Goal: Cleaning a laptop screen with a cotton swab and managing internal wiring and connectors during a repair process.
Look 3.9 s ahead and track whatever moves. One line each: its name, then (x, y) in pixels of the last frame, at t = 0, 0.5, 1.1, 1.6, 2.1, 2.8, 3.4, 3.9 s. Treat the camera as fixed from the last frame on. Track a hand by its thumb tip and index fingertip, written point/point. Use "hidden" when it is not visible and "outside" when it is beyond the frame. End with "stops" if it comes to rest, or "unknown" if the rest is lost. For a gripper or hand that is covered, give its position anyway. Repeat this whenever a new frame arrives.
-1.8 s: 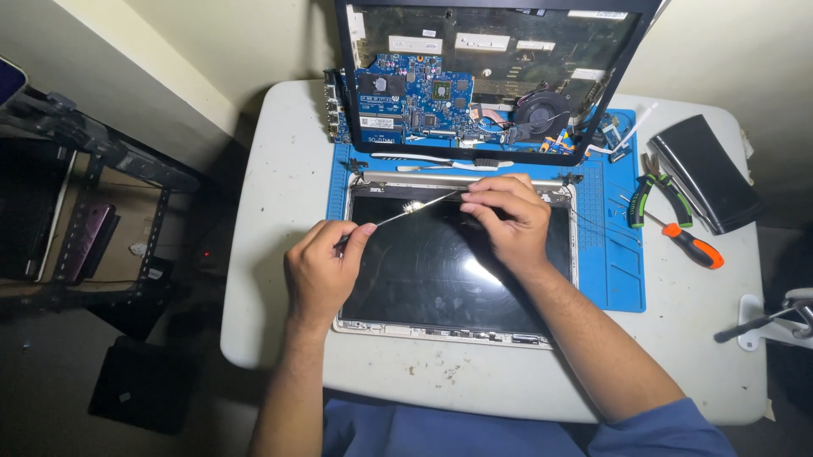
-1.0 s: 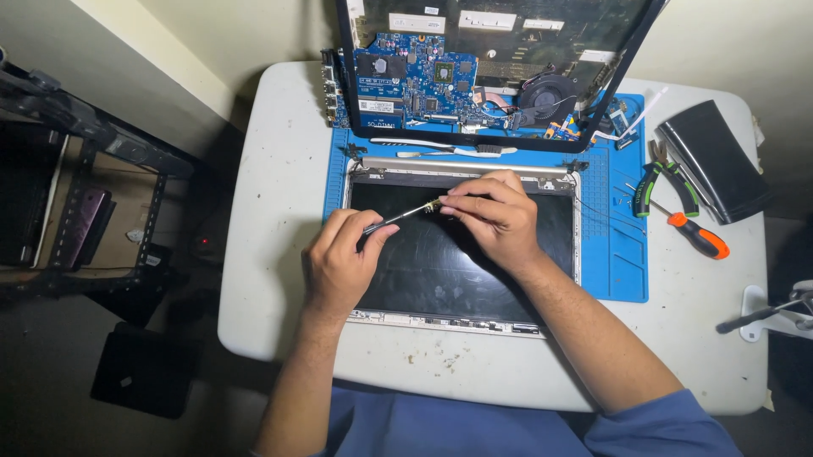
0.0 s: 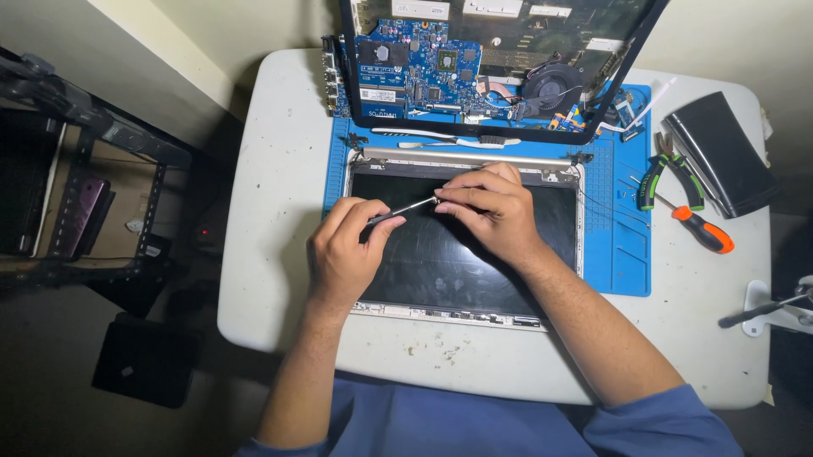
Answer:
thin black-handled precision screwdriver: (399, 212) (414, 177) (552, 150) (559, 152) (563, 158) (570, 176) (562, 173) (565, 168)
left hand: (402, 217)/(388, 211) (406, 181)/(402, 169) (543, 126)/(535, 135) (546, 119)/(553, 127) (569, 124)/(560, 135) (602, 113)/(591, 127) (612, 111)/(595, 131) (604, 111)/(603, 123)
right hand: (434, 205)/(438, 194) (553, 184)/(560, 166) (567, 175)/(574, 158) (557, 174)/(567, 158) (557, 174)/(566, 158) (567, 180)/(574, 164) (573, 176)/(574, 162) (576, 174)/(575, 158)

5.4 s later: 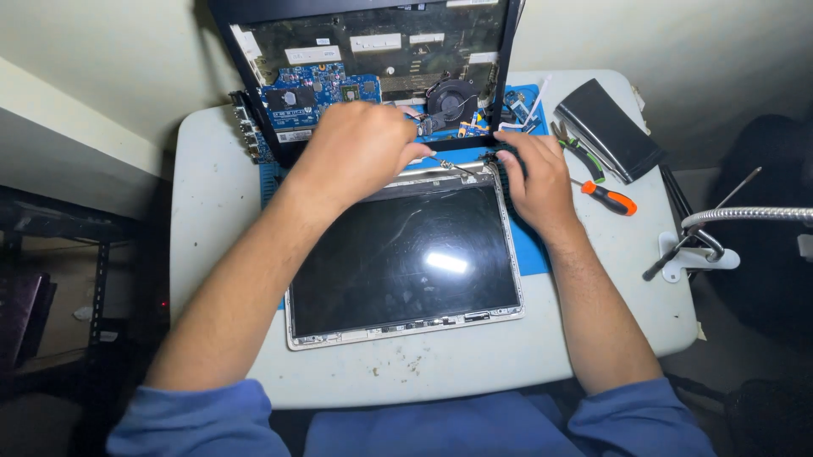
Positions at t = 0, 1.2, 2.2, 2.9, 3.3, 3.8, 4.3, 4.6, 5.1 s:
thin black-handled precision screwdriver: (434, 157) (392, 206) (388, 210) (249, 297) (241, 367) (247, 359) hidden hidden hidden
left hand: (418, 149)/(400, 146) (382, 209)/(372, 210) (389, 212)/(376, 209) (244, 301)/(219, 307) (181, 387)/(210, 397) (183, 375)/(210, 396) (227, 379)/(251, 424) (232, 385)/(257, 404) (233, 373)/(266, 386)
right hand: (501, 152)/(494, 135) (436, 199)/(438, 197) (429, 202)/(429, 201) (443, 191)/(445, 198) (425, 251)/(420, 210) stops

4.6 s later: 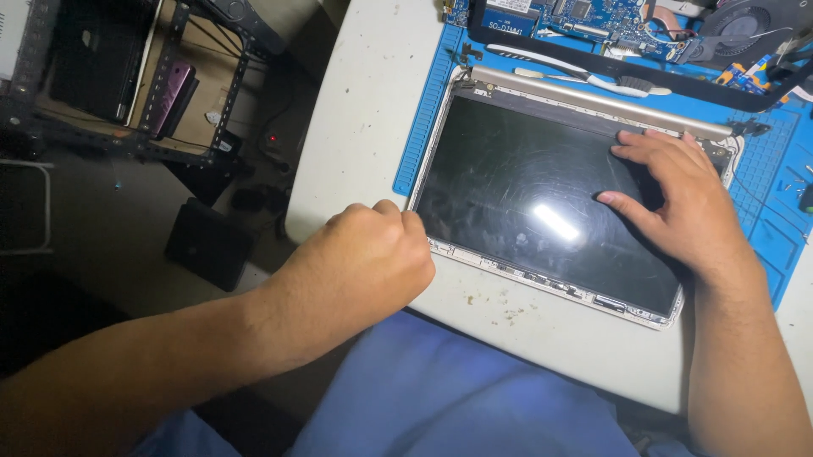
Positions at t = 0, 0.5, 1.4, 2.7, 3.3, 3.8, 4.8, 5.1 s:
thin black-handled precision screwdriver: hidden hidden hidden hidden (503, 211) (526, 202) (536, 200) (538, 201)
left hand: (357, 249)/(374, 279) (362, 239)/(388, 267) (368, 239)/(389, 265) (357, 239)/(370, 262) (469, 212)/(456, 217) (497, 200)/(489, 210) (519, 213)/(515, 201) (521, 215)/(518, 201)
right hand: (604, 200)/(618, 151) (604, 201)/(615, 153) (606, 200)/(616, 151) (606, 200)/(613, 152) (607, 216)/(623, 180) (639, 192)/(641, 177) (583, 197)/(590, 191) (581, 199)/(589, 192)

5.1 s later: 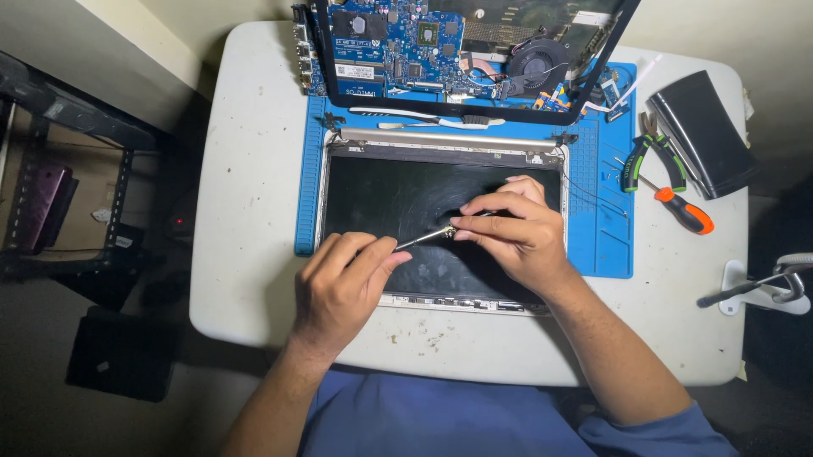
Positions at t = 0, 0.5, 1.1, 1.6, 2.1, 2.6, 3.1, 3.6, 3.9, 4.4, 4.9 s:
thin black-handled precision screwdriver: (414, 241) (412, 239) (544, 300) (563, 311) hidden hidden hidden hidden hidden hidden hidden
left hand: (404, 257)/(398, 246) (400, 249)/(391, 237) (517, 276)/(496, 299) (535, 277)/(512, 307) (539, 278)/(514, 309) (571, 310)/(546, 320) (569, 313)/(566, 367) (563, 311)/(567, 362) (581, 314)/(576, 357) (572, 311)/(565, 360) (563, 318)/(570, 352)
right hand: (452, 230)/(456, 223) (482, 213)/(490, 196) (516, 230)/(533, 202) stops

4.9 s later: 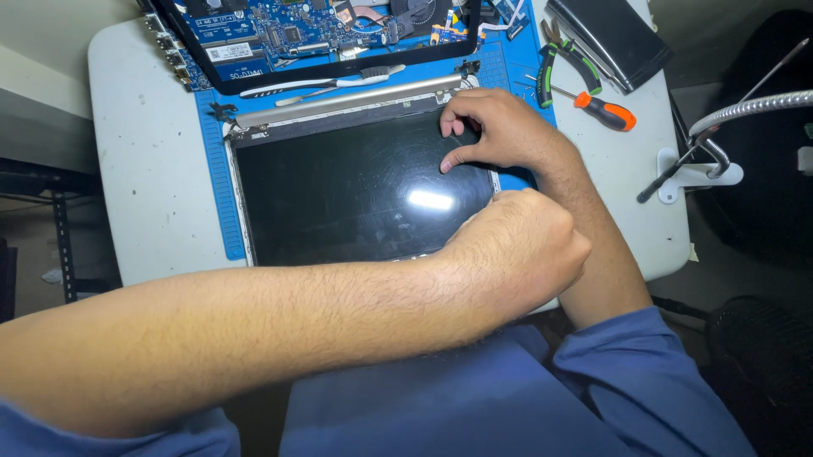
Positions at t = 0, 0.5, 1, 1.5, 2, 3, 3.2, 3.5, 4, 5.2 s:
thin black-handled precision screwdriver: hidden hidden hidden (346, 170) (340, 180) (358, 181) (359, 181) (359, 182) (169, 189) (186, 199)
left hand: (498, 246)/(511, 277) (494, 236)/(509, 278) (465, 228)/(474, 266) (311, 168)/(302, 200) (304, 186)/(312, 212) (333, 183)/(327, 195) (339, 184)/(333, 193) (339, 188)/(333, 193) (155, 237)/(166, 237) (221, 280)/(227, 270)
right hand: (441, 173)/(449, 139) (441, 173)/(448, 139) (442, 174)/(450, 139) (425, 142)/(427, 105) (426, 133)/(424, 117) (389, 156)/(393, 156) (389, 160)/(396, 160) (387, 160)/(393, 156) (445, 121)/(446, 138) (518, 191)/(508, 184)

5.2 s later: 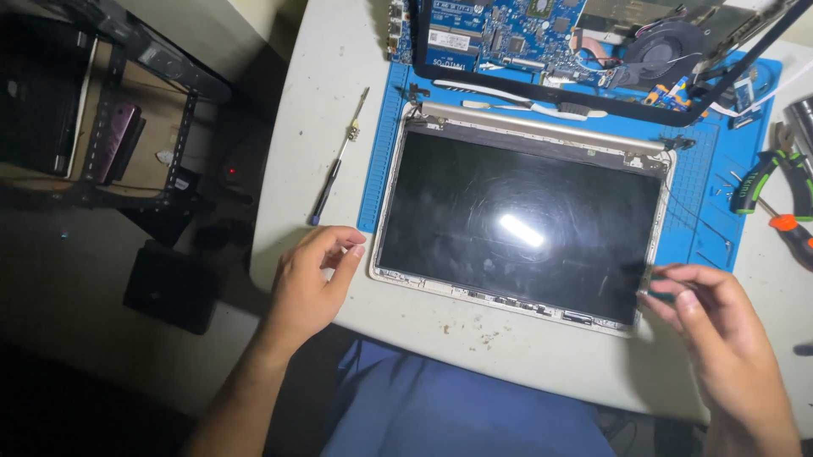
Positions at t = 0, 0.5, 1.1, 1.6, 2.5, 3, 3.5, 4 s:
left hand: (355, 251)/(362, 242) (425, 266)/(418, 295) (451, 272)/(452, 281) (408, 281)/(406, 278) (397, 277)/(394, 263) stops
right hand: (686, 294)/(671, 278) (581, 320)/(589, 312) (641, 311)/(653, 301) (633, 326)/(650, 320) (649, 323)/(639, 322) (635, 327)/(646, 333) (641, 328)/(652, 321) (640, 330)/(649, 319)

